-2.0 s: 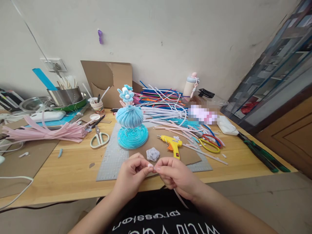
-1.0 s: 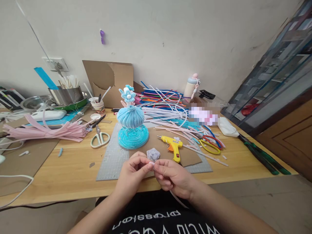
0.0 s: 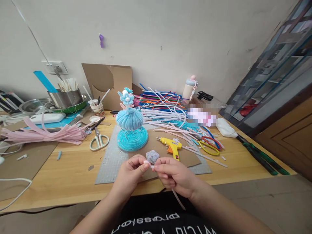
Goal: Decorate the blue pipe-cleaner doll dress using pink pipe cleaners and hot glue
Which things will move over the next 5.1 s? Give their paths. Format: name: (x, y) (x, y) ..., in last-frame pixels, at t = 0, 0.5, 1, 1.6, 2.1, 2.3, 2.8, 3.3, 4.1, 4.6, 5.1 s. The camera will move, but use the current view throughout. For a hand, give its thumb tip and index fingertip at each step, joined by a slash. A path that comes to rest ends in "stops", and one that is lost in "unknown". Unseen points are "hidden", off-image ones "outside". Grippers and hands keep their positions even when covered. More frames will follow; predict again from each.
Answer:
pale pink pipe cleaner: (149, 164) (149, 175) (151, 166) (151, 167) (148, 161) (149, 163) (151, 177) (150, 163) (151, 169) (152, 167) (148, 161)
left hand: (150, 162)/(147, 167) (144, 175)/(145, 180) (153, 167)/(153, 168) (152, 165)/(148, 168) (151, 160)/(151, 168) (152, 163)/(151, 169) (148, 175)/(146, 181) (152, 164)/(152, 165) (152, 168)/(152, 174) (154, 168)/(154, 169) (150, 160)/(151, 167)
right hand: (154, 168)/(158, 170) (145, 178)/(154, 178) (153, 167)/(153, 171) (152, 167)/(156, 173) (152, 166)/(157, 171) (154, 166)/(158, 170) (148, 176)/(156, 179) (152, 166)/(153, 173) (151, 168)/(156, 176) (156, 165)/(161, 177) (151, 169)/(154, 176)

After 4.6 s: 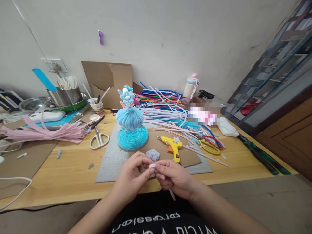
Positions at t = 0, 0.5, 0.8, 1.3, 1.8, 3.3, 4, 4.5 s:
pale pink pipe cleaner: (153, 166) (148, 160) (150, 164) (151, 175) (151, 165) (151, 175) (152, 179) (153, 177)
left hand: (154, 167)/(154, 168) (150, 159)/(151, 166) (153, 162)/(152, 170) (152, 174)/(148, 178) (154, 166)/(156, 166) (150, 173)/(150, 177) (154, 176)/(154, 183) (154, 175)/(154, 178)
right hand: (156, 164)/(161, 177) (151, 168)/(155, 175) (154, 167)/(156, 172) (149, 173)/(154, 178) (153, 166)/(152, 173) (150, 175)/(155, 178) (153, 180)/(156, 183) (154, 178)/(159, 179)

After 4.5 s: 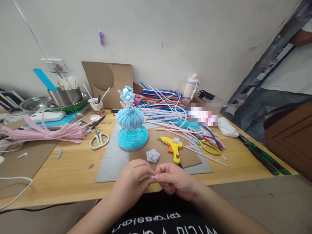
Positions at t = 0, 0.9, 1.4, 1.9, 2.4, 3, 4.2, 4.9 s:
pale pink pipe cleaner: (153, 177) (149, 164) (155, 166) (156, 167) (156, 173) (153, 163) (154, 166) (161, 160)
left hand: (154, 175)/(154, 178) (151, 162)/(150, 169) (157, 165)/(154, 174) (157, 166)/(154, 175) (163, 180)/(157, 186) (155, 160)/(153, 166) (156, 164)/(156, 171) (162, 161)/(161, 166)
right hand: (154, 178)/(159, 179) (155, 170)/(160, 173) (159, 160)/(163, 165) (161, 159)/(164, 166) (154, 173)/(158, 175) (156, 159)/(157, 163) (162, 164)/(164, 170) (163, 163)/(165, 166)

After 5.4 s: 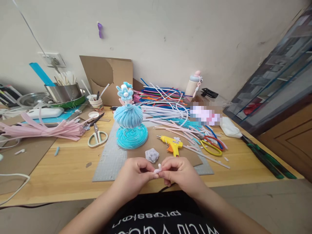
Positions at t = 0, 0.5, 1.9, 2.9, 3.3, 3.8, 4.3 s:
pale pink pipe cleaner: (157, 170) (158, 167) (158, 183) (154, 161) (155, 162) stops
left hand: (160, 174)/(155, 178) (162, 173)/(157, 172) (153, 179)/(153, 190) (156, 162)/(157, 165) (157, 165)/(158, 168) (159, 170)/(157, 171) (156, 167)/(158, 171)
right hand: (158, 175)/(160, 176) (158, 168)/(161, 171) (159, 184)/(154, 190) (158, 163)/(159, 164) (157, 163)/(160, 167) (159, 164)/(160, 167) (159, 162)/(158, 165)

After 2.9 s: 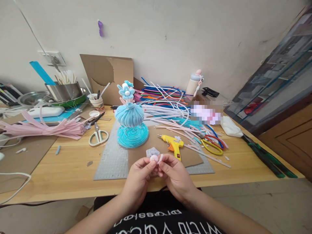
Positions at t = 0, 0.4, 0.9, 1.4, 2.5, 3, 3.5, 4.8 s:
pale pink pipe cleaner: (155, 159) (156, 161) (156, 165) (157, 163) (157, 171) (164, 167) (167, 167) (215, 154)
left hand: (157, 160)/(158, 163) (159, 164)/(159, 167) (160, 168)/(158, 170) (158, 166)/(159, 169) (149, 169)/(155, 169) (155, 174)/(163, 165) (161, 168)/(168, 164) (184, 153)/(178, 144)
right hand: (159, 162)/(160, 163) (159, 162)/(161, 166) (160, 163)/(161, 166) (160, 161)/(159, 164) (160, 173)/(158, 178) (167, 169)/(164, 169) (172, 168)/(166, 163) (216, 153)/(215, 153)

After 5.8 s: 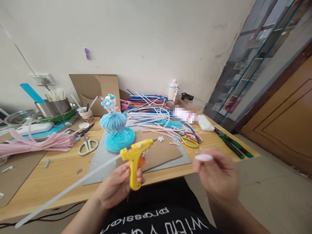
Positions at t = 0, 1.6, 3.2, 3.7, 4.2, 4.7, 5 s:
pale pink pipe cleaner: (204, 158) (139, 167) (153, 182) (154, 182) (153, 182) (155, 182) (155, 182)
yellow hot glue gun: (135, 157) (113, 166) (117, 190) stops
left hand: (131, 169)/(140, 163) (130, 175)/(128, 165) (101, 206)/(123, 196) (107, 206)/(122, 197) (109, 204)/(123, 197) (108, 208)/(122, 197) (106, 209)/(124, 197)
right hand: (204, 156)/(204, 154) (145, 171)/(134, 168) (152, 180)/(153, 177) stops

